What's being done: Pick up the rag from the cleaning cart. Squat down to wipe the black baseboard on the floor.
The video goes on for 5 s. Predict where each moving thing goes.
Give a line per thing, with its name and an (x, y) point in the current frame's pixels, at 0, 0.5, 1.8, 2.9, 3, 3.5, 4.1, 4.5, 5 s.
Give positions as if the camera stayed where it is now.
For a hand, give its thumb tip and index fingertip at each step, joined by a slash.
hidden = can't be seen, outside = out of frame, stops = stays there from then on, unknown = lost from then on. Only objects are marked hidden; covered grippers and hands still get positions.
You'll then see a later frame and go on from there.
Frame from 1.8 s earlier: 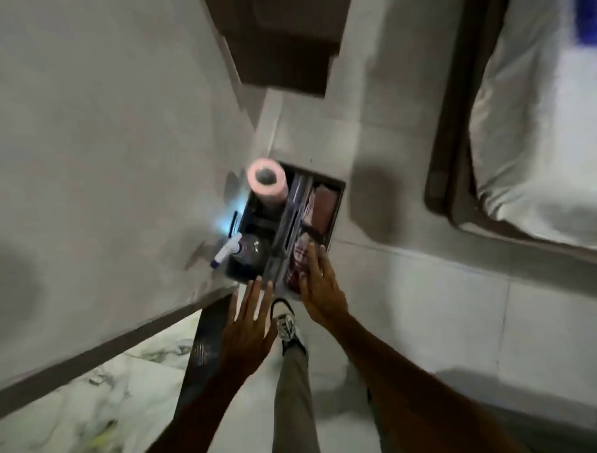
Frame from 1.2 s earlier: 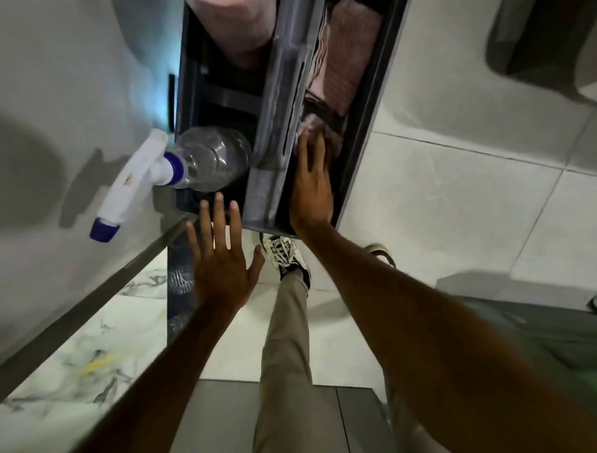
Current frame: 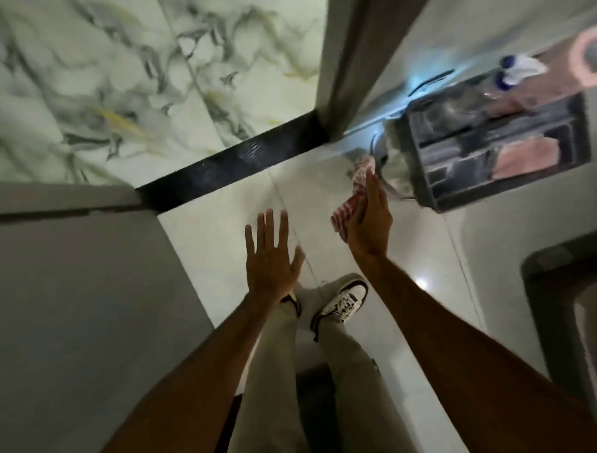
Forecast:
pink and red striped rag: (354, 198) (306, 153) (271, 159) (271, 166) (297, 152) (282, 161) (304, 155) (242, 157) (221, 162)
left hand: (301, 245)/(281, 212) (262, 199)/(250, 184) (256, 202)/(248, 184) (254, 201)/(244, 184) (254, 200)/(244, 184) (253, 201)/(244, 184) (253, 200)/(244, 184) (249, 201)/(238, 184) (223, 210)/(211, 200)
right hand: (357, 193)/(367, 174) (306, 155)/(311, 144) (270, 173)/(268, 160) (272, 178)/(267, 165) (293, 164)/(293, 150) (282, 175)/(278, 162) (301, 166)/(304, 152) (245, 172)/(240, 159) (223, 178)/(218, 164)

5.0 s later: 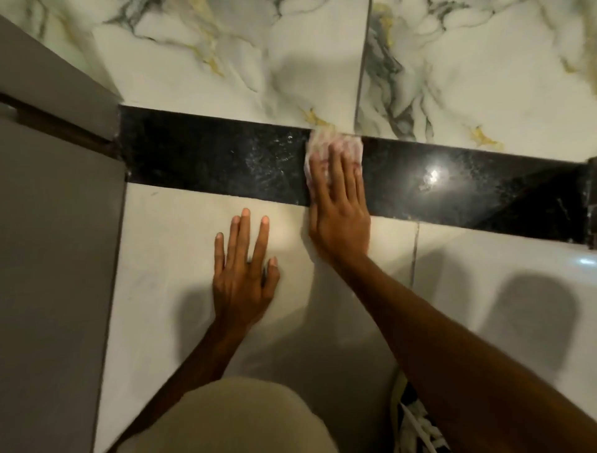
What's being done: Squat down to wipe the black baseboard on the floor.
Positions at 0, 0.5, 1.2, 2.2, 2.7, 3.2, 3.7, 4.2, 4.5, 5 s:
pink and red striped rag: (333, 156) (264, 132) (244, 179) (173, 171) (301, 180) (458, 209) (560, 230) (538, 223) (507, 156) outside
left hand: (270, 253)/(257, 220) (241, 253)/(219, 220) (237, 252)/(214, 221) (202, 246)/(176, 224) (277, 263)/(258, 229) (369, 265)/(365, 223) (388, 260)/(386, 217) (391, 261)/(387, 216) (387, 261)/(389, 216) outside
right hand: (315, 191)/(323, 155) (256, 168)/(256, 128) (252, 219)/(235, 186) (191, 212)/(161, 175) (300, 221)/(292, 183) (432, 240)/(446, 206) (520, 249)/(551, 223) (502, 243)/(528, 217) (472, 178)/(499, 151) outside

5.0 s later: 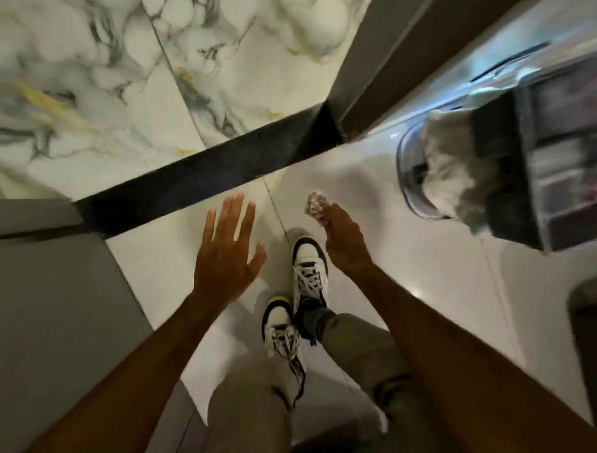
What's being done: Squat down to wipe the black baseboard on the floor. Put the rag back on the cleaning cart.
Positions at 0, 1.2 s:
pink and red striped rag: (318, 207) (596, 189)
left hand: (263, 238)/(246, 201) (527, 190)/(543, 137)
right hand: (329, 231)/(322, 205) (541, 186)/(578, 177)

